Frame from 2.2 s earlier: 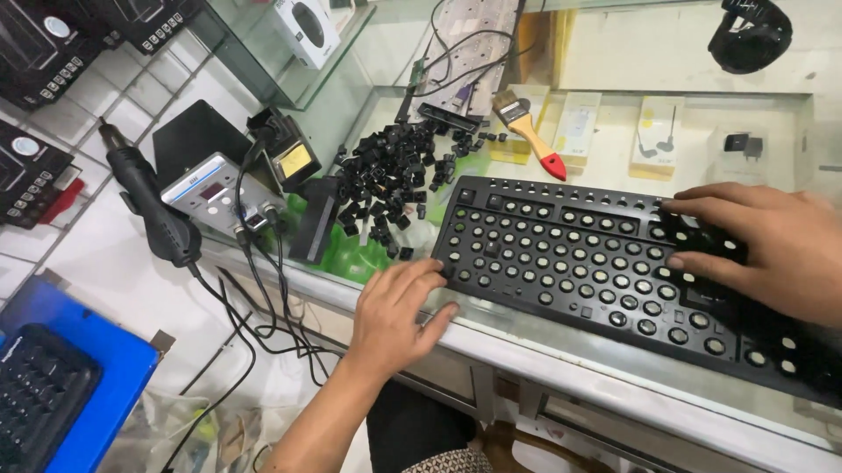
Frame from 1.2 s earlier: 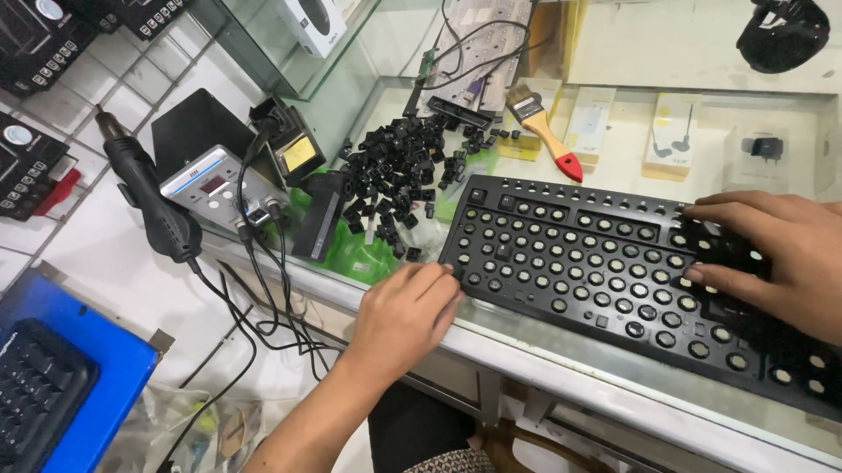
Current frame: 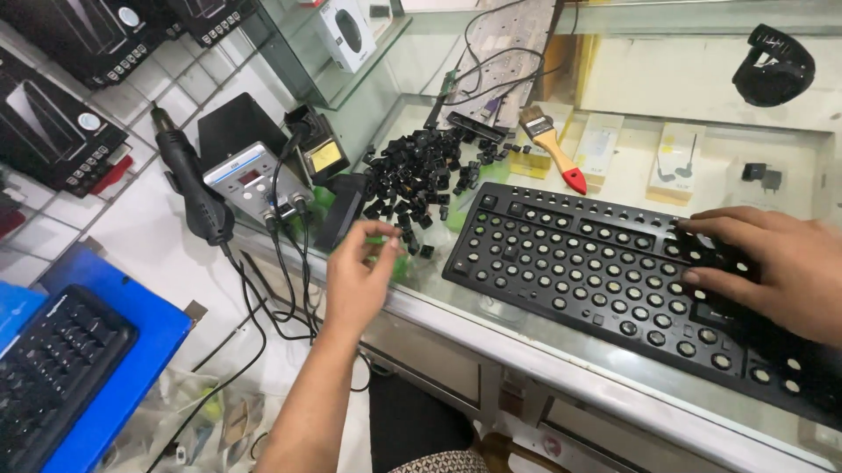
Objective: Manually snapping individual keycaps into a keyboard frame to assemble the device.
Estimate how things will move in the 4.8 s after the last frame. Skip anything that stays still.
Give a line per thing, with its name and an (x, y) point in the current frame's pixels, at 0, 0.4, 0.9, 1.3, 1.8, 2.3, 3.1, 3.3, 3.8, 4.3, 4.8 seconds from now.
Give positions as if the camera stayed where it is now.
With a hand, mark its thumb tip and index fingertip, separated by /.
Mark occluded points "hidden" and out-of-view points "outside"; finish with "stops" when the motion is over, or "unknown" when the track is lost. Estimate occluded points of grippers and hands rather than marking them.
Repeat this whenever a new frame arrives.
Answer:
black keycap: hidden hidden hidden (418, 243) (468, 259) (500, 261) hidden hidden hidden hidden hidden
left hand: (393, 244)/(394, 234) (394, 249)/(409, 224) (416, 251)/(417, 231) (427, 258)/(421, 237) (468, 273)/(471, 246) (493, 267)/(504, 252) (491, 269)/(495, 261) (490, 273)/(494, 264) (491, 272)/(495, 257) (490, 272)/(498, 262) (489, 274)/(497, 265)

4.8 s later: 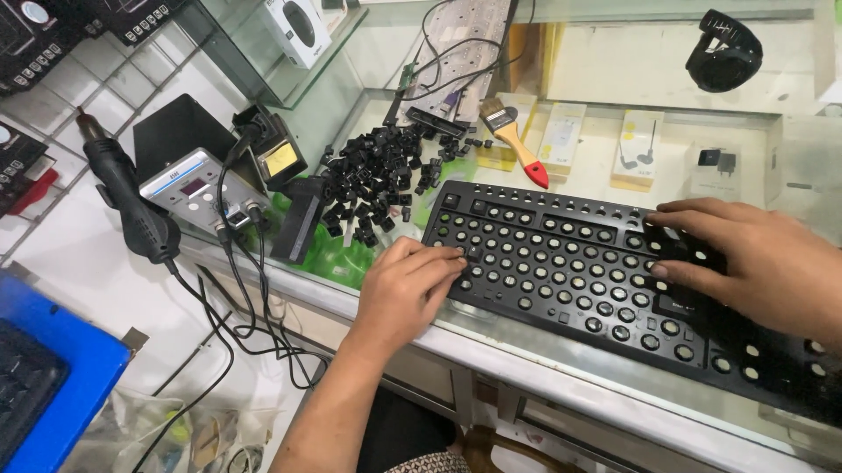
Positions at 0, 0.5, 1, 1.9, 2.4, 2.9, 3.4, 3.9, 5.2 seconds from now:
black keycap: hidden hidden hidden hidden hidden hidden hidden (452, 259) (732, 264)
left hand: (458, 275)/(466, 266) (458, 273)/(458, 255) (459, 274)/(462, 259) (498, 276)/(500, 267) (493, 275)/(500, 274) (426, 254)/(437, 238) (378, 241)/(375, 225) (445, 267)/(453, 247) (586, 340)/(591, 301)
right hand: (659, 271)/(652, 220) (658, 270)/(650, 219) (660, 269)/(651, 219) (659, 266)/(652, 217) (658, 266)/(653, 216) (663, 260)/(650, 210) (670, 256)/(656, 206) (661, 250)/(653, 196) (740, 281)/(731, 262)

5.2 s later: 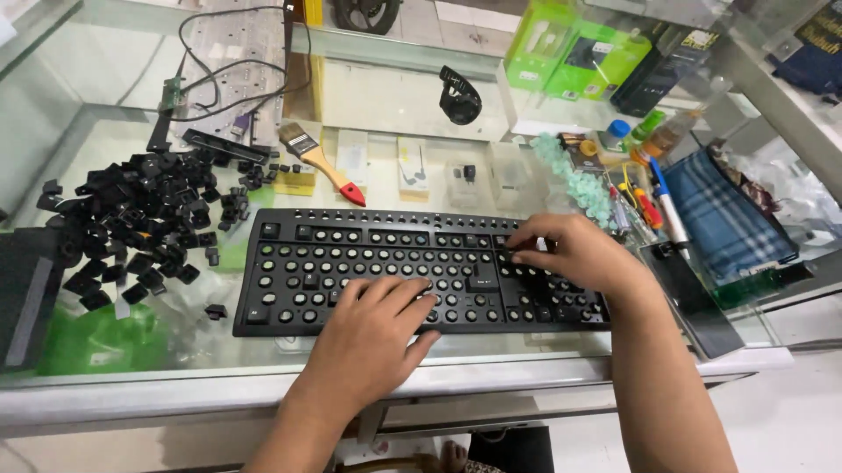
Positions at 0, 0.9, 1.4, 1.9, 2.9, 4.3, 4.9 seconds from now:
black keycap: (508, 250) (498, 250) (506, 251) (509, 248) (556, 256) (551, 255) hidden
left hand: (436, 337)/(432, 303) (433, 332)/(432, 295) (432, 334)/(434, 299) (431, 330)/(435, 298) (432, 332)/(436, 298) (433, 333)/(436, 296) (200, 213)/(213, 187)
right hand: (515, 261)/(506, 248) (507, 255)/(505, 248) (515, 262)/(510, 250) (522, 260)/(514, 245) (563, 264)/(557, 255) (565, 268)/(558, 250) (499, 228)/(492, 211)

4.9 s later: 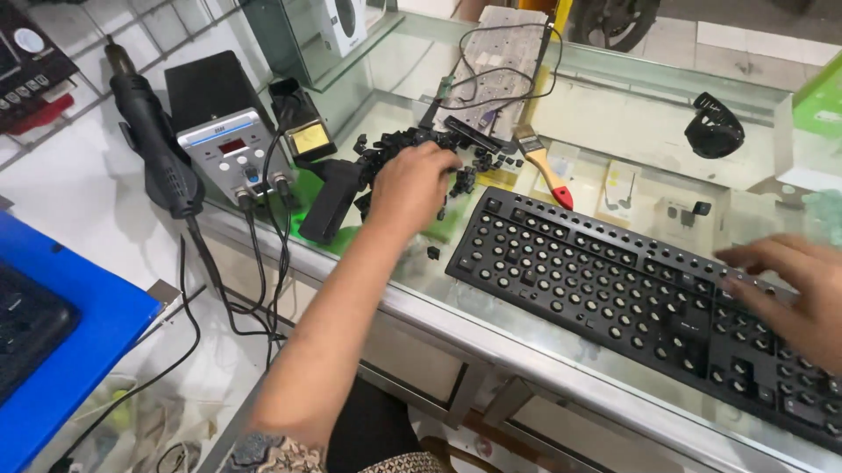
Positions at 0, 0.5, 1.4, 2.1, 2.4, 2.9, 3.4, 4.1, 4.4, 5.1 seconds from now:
black keycap: hidden (456, 161) (593, 188) (606, 193) stops
small black keycap: hidden hidden hidden hidden hidden (502, 154) (528, 182) (528, 199) stops
left hand: (446, 181)/(462, 164) (454, 159)/(455, 163) (595, 181)/(577, 186) (518, 150)/(526, 150) (492, 170)/(497, 158) (501, 155)/(504, 151) (528, 186)/(524, 181) (524, 204)/(530, 200) (527, 202)/(534, 201) (524, 196)/(550, 185)
right hand: (723, 281)/(719, 260) (635, 248)/(631, 235) (675, 237)/(673, 226) (697, 233)/(683, 224) (690, 233)/(680, 225) (692, 230)/(687, 223) (683, 232)/(678, 225) (667, 240)/(658, 231) stops

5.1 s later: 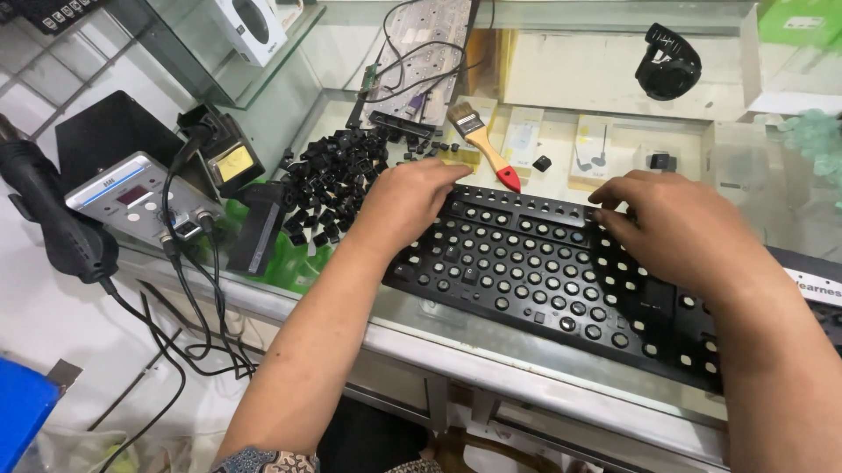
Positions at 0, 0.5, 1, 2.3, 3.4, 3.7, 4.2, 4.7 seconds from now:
black keycap: hidden hidden hidden (365, 159) (525, 209) (525, 215) (438, 196) (431, 211)
left hand: (447, 187)/(473, 170) (447, 188)/(456, 186) (451, 190)/(461, 185) (364, 175)/(369, 157) (511, 216)/(527, 189) (524, 222)/(539, 203) (439, 208)/(441, 170) (420, 221)/(432, 202)
right hand: (603, 215)/(598, 206) (601, 217)/(599, 208) (598, 218)/(599, 212) (604, 229)/(605, 218) (538, 224)/(532, 197) (538, 228)/(540, 202) (569, 239)/(567, 211) (574, 239)/(556, 203)

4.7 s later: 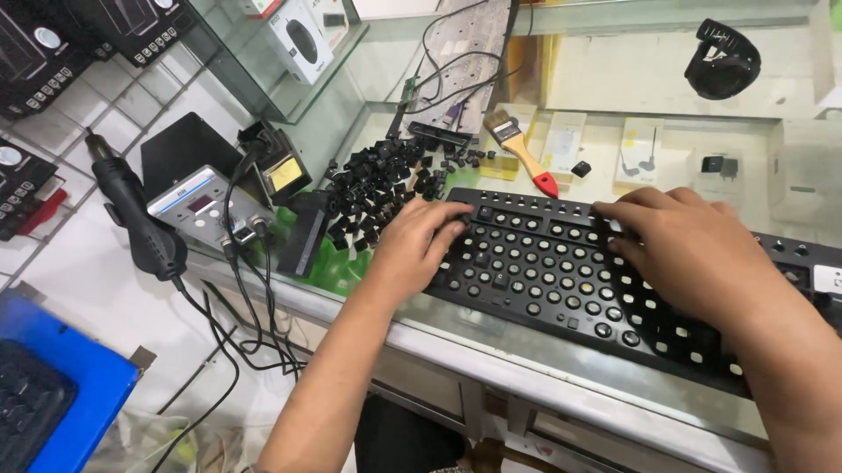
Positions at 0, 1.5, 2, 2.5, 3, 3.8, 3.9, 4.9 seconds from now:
black keycap: (467, 217) (475, 240) (491, 244) (511, 247) (539, 258) (554, 269) (557, 272) (582, 254)
left hand: (456, 227)/(467, 209) (474, 256)/(477, 228) (487, 260)/(492, 234) (507, 263)/(516, 236) (536, 274)/(548, 246) (551, 278)/(564, 256) (556, 282)/(568, 260) (570, 266)/(577, 252)

